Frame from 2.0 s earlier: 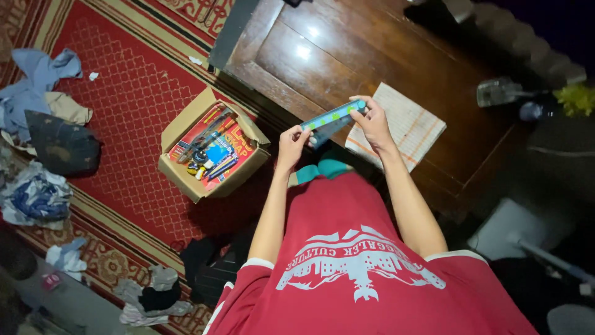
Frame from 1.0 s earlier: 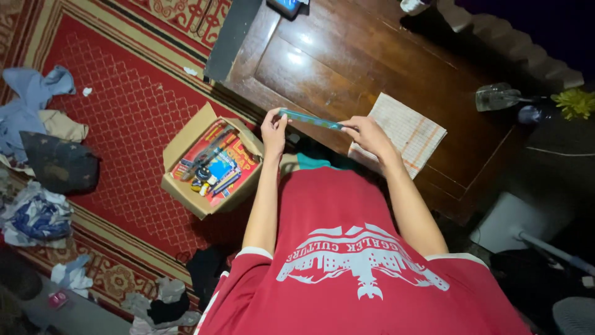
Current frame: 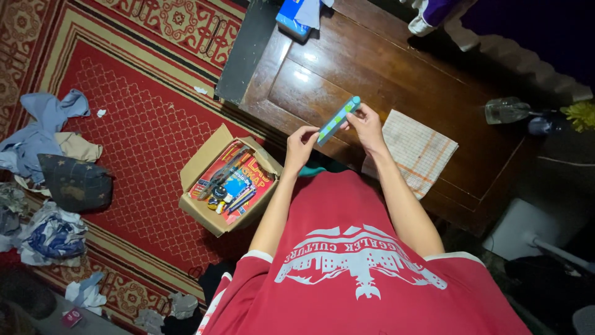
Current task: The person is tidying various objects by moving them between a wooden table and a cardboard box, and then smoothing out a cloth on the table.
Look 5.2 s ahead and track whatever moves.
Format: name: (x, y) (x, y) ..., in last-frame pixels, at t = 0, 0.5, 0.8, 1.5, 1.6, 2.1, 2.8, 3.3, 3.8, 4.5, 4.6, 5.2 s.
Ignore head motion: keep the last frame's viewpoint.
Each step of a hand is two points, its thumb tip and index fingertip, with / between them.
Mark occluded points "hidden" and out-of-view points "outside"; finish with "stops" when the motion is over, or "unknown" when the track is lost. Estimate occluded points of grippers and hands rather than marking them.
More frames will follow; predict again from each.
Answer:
blue ruler with green spots: (337, 120) (329, 128) (323, 140) (330, 154) (330, 154) (330, 164) (277, 194) (219, 210) (194, 195) (198, 191) (203, 194) (203, 194)
left hand: (317, 134)/(317, 129) (309, 143)/(309, 137) (302, 143)/(301, 140) (309, 149)/(311, 147) (307, 153)/(311, 150) (306, 169)/(307, 168) (243, 219)/(239, 217) (184, 241)/(181, 240) (157, 221)/(154, 218) (166, 221)/(155, 212) (163, 224)/(150, 213) (214, 227)/(198, 208)
right hand: (347, 114)/(344, 112) (342, 120)/(343, 110) (339, 138)/(340, 135) (345, 153)/(347, 152) (345, 157)/(348, 156) (345, 174)/(347, 169) (279, 208)/(280, 204) (201, 219)/(200, 215) (168, 202)/(165, 202) (175, 193)/(171, 186) (179, 194)/(175, 186) (265, 209)/(271, 191)

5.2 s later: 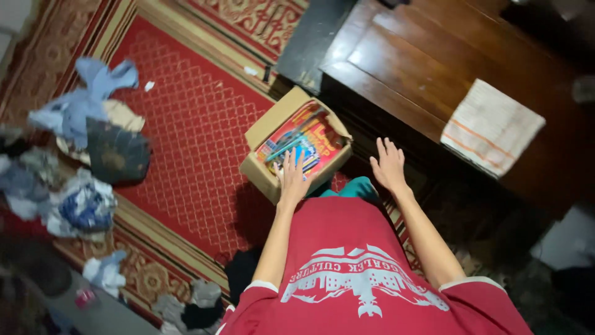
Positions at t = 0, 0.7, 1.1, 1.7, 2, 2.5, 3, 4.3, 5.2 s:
white pen with green cap: hidden hidden hidden hidden hidden hidden outside (571, 136) (418, 135)
left hand: (316, 174)/(302, 151) (408, 178)/(408, 152) (447, 184)/(462, 161) (497, 152)/(524, 130) (544, 128)/(577, 105) outside outside (516, 143)/(513, 137) (400, 145)/(397, 144)
right hand: (371, 160)/(379, 139) (458, 210)/(492, 199) (479, 220)/(512, 217) (562, 188)/outside outside outside outside (569, 136)/(569, 130) (420, 139)/(416, 121)

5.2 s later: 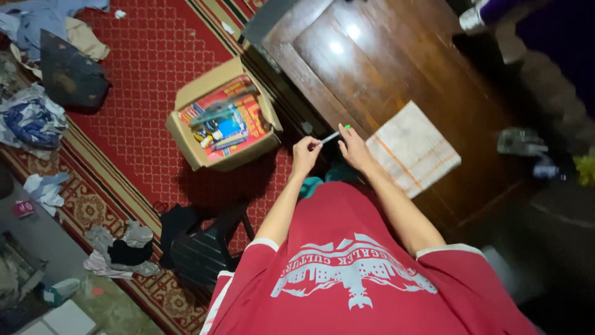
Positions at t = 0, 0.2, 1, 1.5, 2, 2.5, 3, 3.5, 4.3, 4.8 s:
white pen with green cap: (332, 136) (326, 131) (273, 138) (201, 151) (209, 144) (197, 143) (200, 143) hidden hidden hidden
left hand: (321, 143)/(318, 141) (318, 139)/(316, 138) (271, 145)/(268, 145) (206, 158)/(202, 157) (210, 153)/(212, 150) (197, 151)/(192, 144) (201, 152)/(186, 136) (247, 141)/(236, 118) (367, 174)/(370, 139) (407, 166)/(423, 141)
right hand: (339, 141)/(339, 122) (334, 136)/(334, 119) (290, 130)/(288, 127) (227, 146)/(225, 143) (227, 141)/(228, 138) (224, 137)/(224, 127) (248, 136)/(255, 123) (289, 132)/(300, 109) (423, 188)/(426, 176) (453, 210)/(463, 204)

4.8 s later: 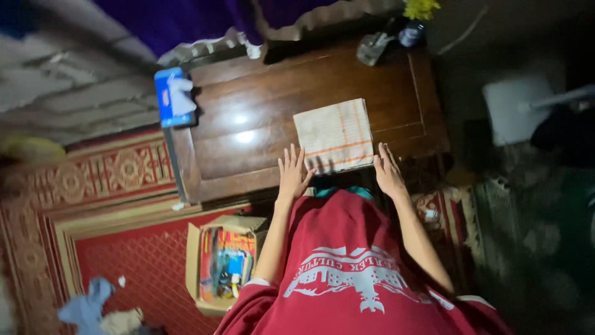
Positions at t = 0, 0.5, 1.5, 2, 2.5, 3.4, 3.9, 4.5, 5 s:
light grey pen: hidden hidden (424, 23) (426, 35) (379, 76) (278, 234) (236, 308) outside (207, 316)
left hand: (315, 170)/(302, 147) (352, 120)/(345, 93) (404, 45)/(407, 30) (405, 45)/(408, 20) (365, 85)/(361, 78) (270, 252)/(266, 251) (235, 329)/(232, 332) outside (203, 334)/outside
right hand: (376, 157)/(381, 142) (413, 110)/(417, 100) (435, 24)/(435, 22) (452, 30)/(448, 30) (402, 67)/(398, 68) (285, 211)/(291, 213) (230, 286)/(242, 281) (195, 333)/(203, 327) (212, 300)/(215, 297)

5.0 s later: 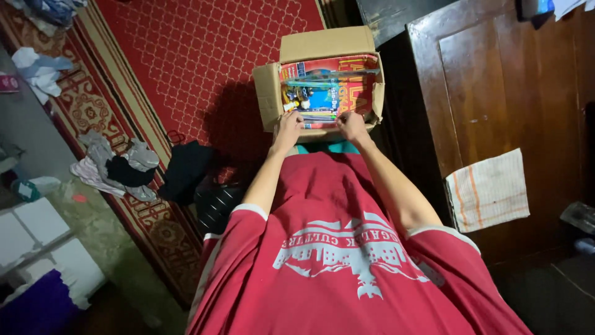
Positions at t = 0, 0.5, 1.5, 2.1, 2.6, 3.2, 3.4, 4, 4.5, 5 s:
left hand: (303, 124)/(300, 120) (303, 111)/(305, 106) (385, 156)/(399, 128) (445, 203)/(473, 188) (489, 230)/(517, 224) (566, 246)/outside (585, 245)/outside outside outside outside
right hand: (338, 120)/(337, 119) (338, 117)/(337, 114) (432, 179)/(461, 167) (469, 237)/(497, 238) (493, 275)/(517, 285) (561, 291)/(586, 297) (577, 278)/outside outside outside outside

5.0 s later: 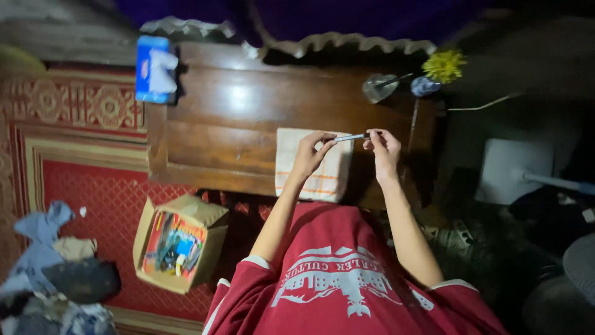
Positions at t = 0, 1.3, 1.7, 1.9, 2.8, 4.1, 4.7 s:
white pen with black cap: (351, 137) (169, 237) (134, 268) (127, 277) hidden hidden hidden
left hand: (335, 142)/(333, 137) (159, 254)/(157, 254) (133, 280)/(130, 282) (124, 290)/(119, 291) (129, 272)/(121, 263) (235, 192)/(235, 177) (295, 123)/(297, 107)
right hand: (374, 131)/(369, 131) (178, 220)/(178, 217) (135, 252)/(135, 251) (130, 261)/(130, 259) (181, 241)/(177, 218) (294, 204)/(312, 184) (349, 142)/(366, 129)

